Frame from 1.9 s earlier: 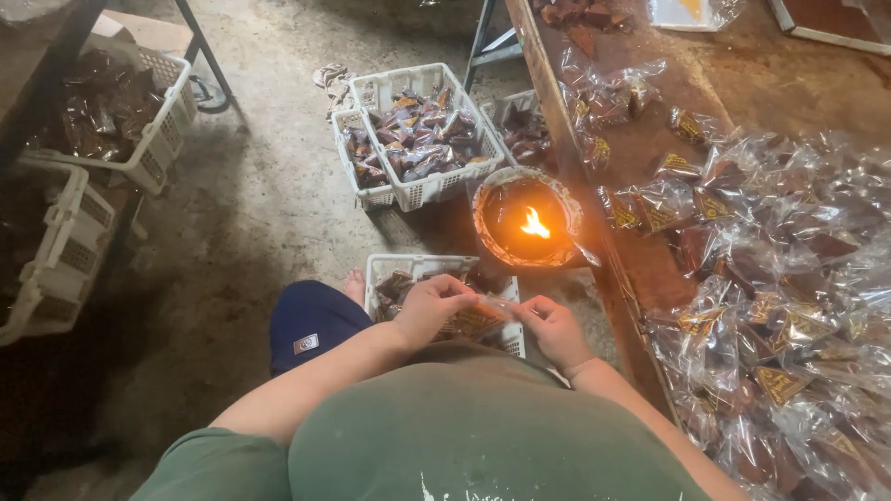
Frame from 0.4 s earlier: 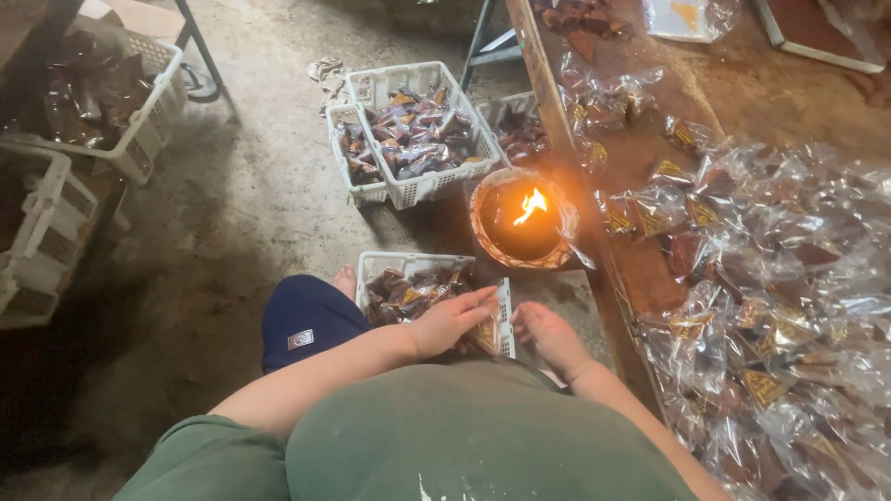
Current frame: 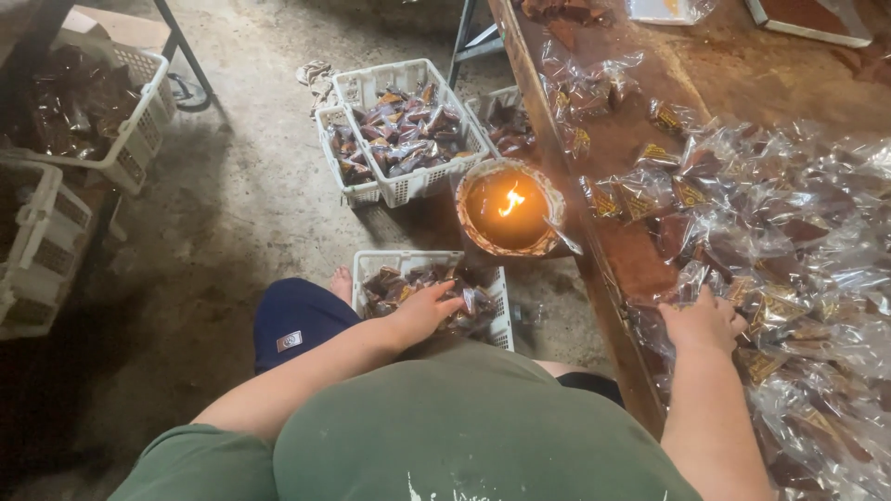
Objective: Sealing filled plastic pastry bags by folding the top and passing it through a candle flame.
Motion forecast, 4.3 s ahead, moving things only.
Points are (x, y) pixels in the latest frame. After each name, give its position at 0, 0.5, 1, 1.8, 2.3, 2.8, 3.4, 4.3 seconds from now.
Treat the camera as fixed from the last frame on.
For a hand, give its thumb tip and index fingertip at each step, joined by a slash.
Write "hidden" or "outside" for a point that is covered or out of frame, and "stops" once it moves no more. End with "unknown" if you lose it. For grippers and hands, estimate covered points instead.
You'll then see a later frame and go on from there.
clear plastic bag of brown pastry: (692, 288) (682, 292) (635, 278) (491, 324) (481, 318) (483, 304) (457, 301) (471, 310)
left hand: (461, 300)/(453, 283) (462, 308)/(457, 293) (478, 314)/(476, 277) (488, 318)/(487, 308) (477, 307)/(469, 308) (490, 328)/(478, 318) (467, 296)/(480, 286) (477, 310)/(485, 286)
right hand: (664, 304)/(708, 287) (664, 319)/(694, 273) (619, 291)/(681, 246) (524, 313)/(555, 269) (510, 301)/(501, 287) (527, 273)/(518, 279) (462, 319)/(457, 314) (469, 308)/(463, 313)

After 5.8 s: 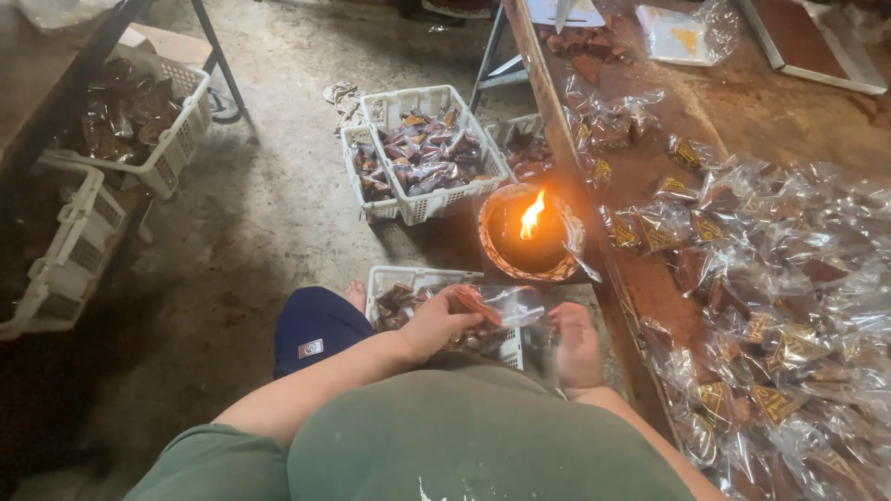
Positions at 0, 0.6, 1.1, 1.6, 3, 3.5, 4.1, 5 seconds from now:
clear plastic bag of brown pastry: (493, 306) (489, 321) (486, 322) (493, 332) (489, 332) (487, 322) hidden hidden
clear plastic bag of brown pastry: hidden hidden hidden hidden (663, 343) (657, 334) (588, 298) (489, 337)
left hand: (481, 319)/(479, 295) (482, 323)/(475, 319) (477, 308)/(473, 305) (492, 360)/(494, 339) (491, 325)/(497, 300) (473, 315)/(465, 301) (501, 336)/(497, 284) (498, 322)/(489, 324)
right hand: (567, 311)/(553, 317) (523, 316)/(516, 292) (517, 326)/(518, 331) (496, 330)/(504, 283) (522, 315)/(514, 321) (649, 350)/(665, 334) (609, 296)/(606, 289) (522, 319)/(550, 279)

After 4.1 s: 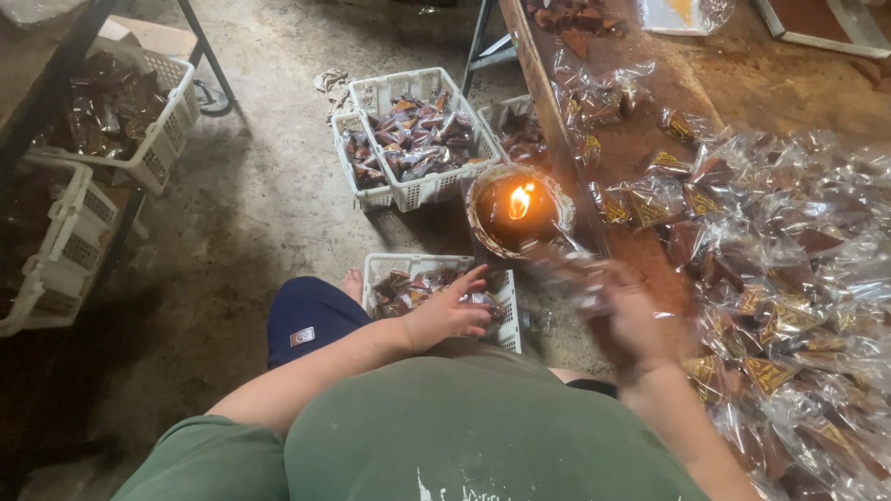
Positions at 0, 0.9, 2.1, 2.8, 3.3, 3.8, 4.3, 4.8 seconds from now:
clear plastic bag of brown pastry: (568, 274) (474, 318) (472, 292) (513, 263) (469, 300) (488, 306) hidden hidden
clear plastic bag of brown pastry: hidden hidden hidden hidden hidden (762, 303) (767, 282) hidden
left hand: (488, 317)/(484, 266) (483, 303)/(475, 305) (482, 317)/(484, 276) (463, 295)/(471, 306) (471, 305)/(453, 272) (472, 304)/(467, 287) (478, 311)/(477, 292) (482, 354)/(486, 326)
right hand: (592, 272)/(588, 265) (509, 300)/(537, 259) (475, 308)/(470, 313) (508, 239)/(510, 263) (572, 271)/(567, 274) (728, 293)/(769, 304) (741, 280)/(790, 266) (482, 346)/(472, 316)

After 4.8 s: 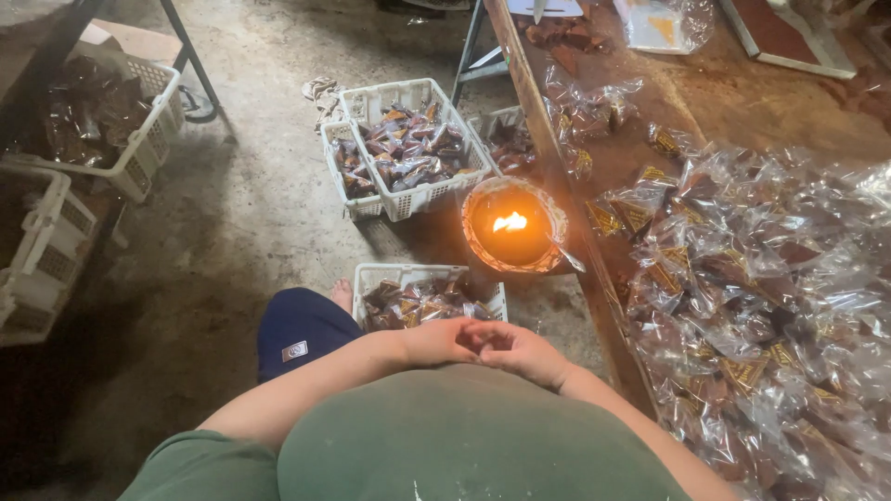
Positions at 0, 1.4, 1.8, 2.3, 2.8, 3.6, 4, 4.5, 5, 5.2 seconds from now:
clear plastic bag of brown pastry: hidden (489, 327) (482, 315) (475, 306) (505, 276) (477, 319) hidden hidden hidden hidden
clear plastic bag of brown pastry: hidden hidden hidden hidden hidden (664, 275) (706, 266) (493, 317) (480, 324) (482, 320)
left hand: (479, 366)/(482, 337) (486, 341)/(488, 322) (472, 302)/(472, 300) (486, 333)/(477, 311) (475, 325)/(470, 330) (470, 315)/(463, 301) (477, 312)/(480, 309) (481, 326)/(478, 301) (477, 311)/(472, 288) (495, 350)/(486, 319)
right hand: (479, 358)/(468, 328) (519, 301)/(521, 289) (512, 306)/(508, 317) (479, 292)/(471, 292) (502, 242)/(494, 256) (648, 280)/(668, 273) (690, 262)/(708, 256) (532, 304)/(555, 265) (510, 308)/(507, 321) (517, 286)/(519, 293)

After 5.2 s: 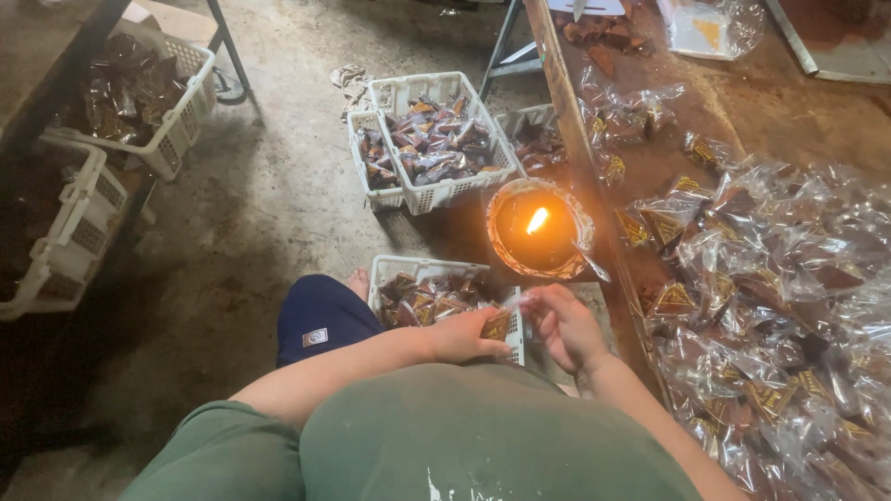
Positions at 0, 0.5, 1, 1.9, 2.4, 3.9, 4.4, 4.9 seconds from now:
clear plastic bag of brown pastry: (500, 321) (525, 273) (490, 298) hidden hidden hidden hidden hidden
clear plastic bag of brown pastry: hidden hidden hidden (715, 286) (489, 311) (490, 324) (521, 310) (534, 288)
left hand: (511, 352)/(503, 320) (499, 327)/(496, 306) (487, 305)/(489, 292) (491, 313)/(493, 308) (493, 329)/(488, 288) (497, 344)/(495, 333) (470, 281)/(481, 261) (491, 312)/(495, 326)
right hand: (538, 290)/(540, 297) (532, 242)/(530, 261) (501, 306)/(496, 302) (702, 292)/(729, 275) (512, 333)/(511, 328) (499, 315)/(488, 321) (517, 297)/(513, 298) (550, 247)/(533, 270)

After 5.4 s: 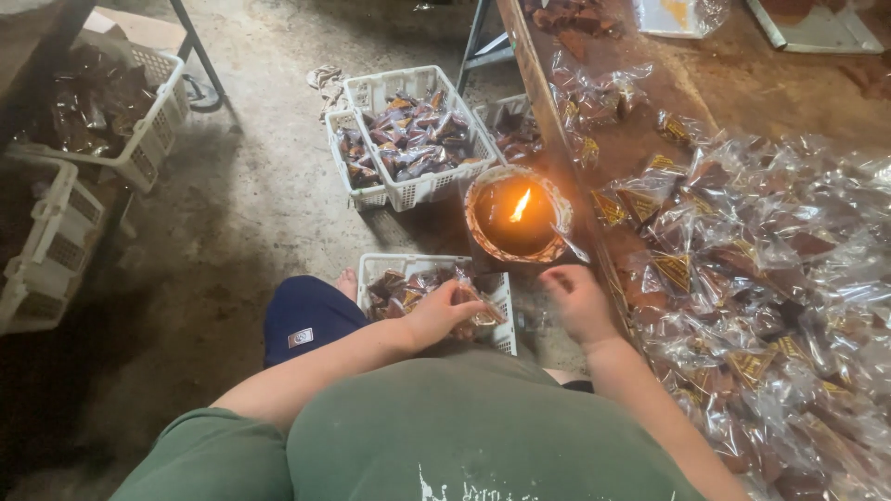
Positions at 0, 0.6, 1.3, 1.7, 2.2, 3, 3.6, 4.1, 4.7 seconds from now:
clear plastic bag of brown pastry: hidden (563, 263) (484, 314) (482, 318) (481, 306) (511, 257) (465, 307) hidden hidden
clear plastic bag of brown pastry: hidden hidden hidden hidden hidden hidden hidden (695, 263) (483, 317)
left hand: (486, 305)/(471, 305) (476, 283)/(482, 289) (476, 308)/(471, 303) (479, 300)/(475, 302) (488, 338)/(483, 308) (476, 323)/(475, 308) (478, 299)/(470, 293) (468, 300)/(468, 292) (491, 332)/(490, 303)
right hand: (542, 278)/(547, 277) (582, 277)/(574, 275) (499, 324)/(535, 265) (515, 298)/(507, 273) (505, 275)/(498, 281) (505, 236)/(514, 244) (551, 270)/(556, 266) (707, 273)/(695, 270) (513, 302)/(518, 270)

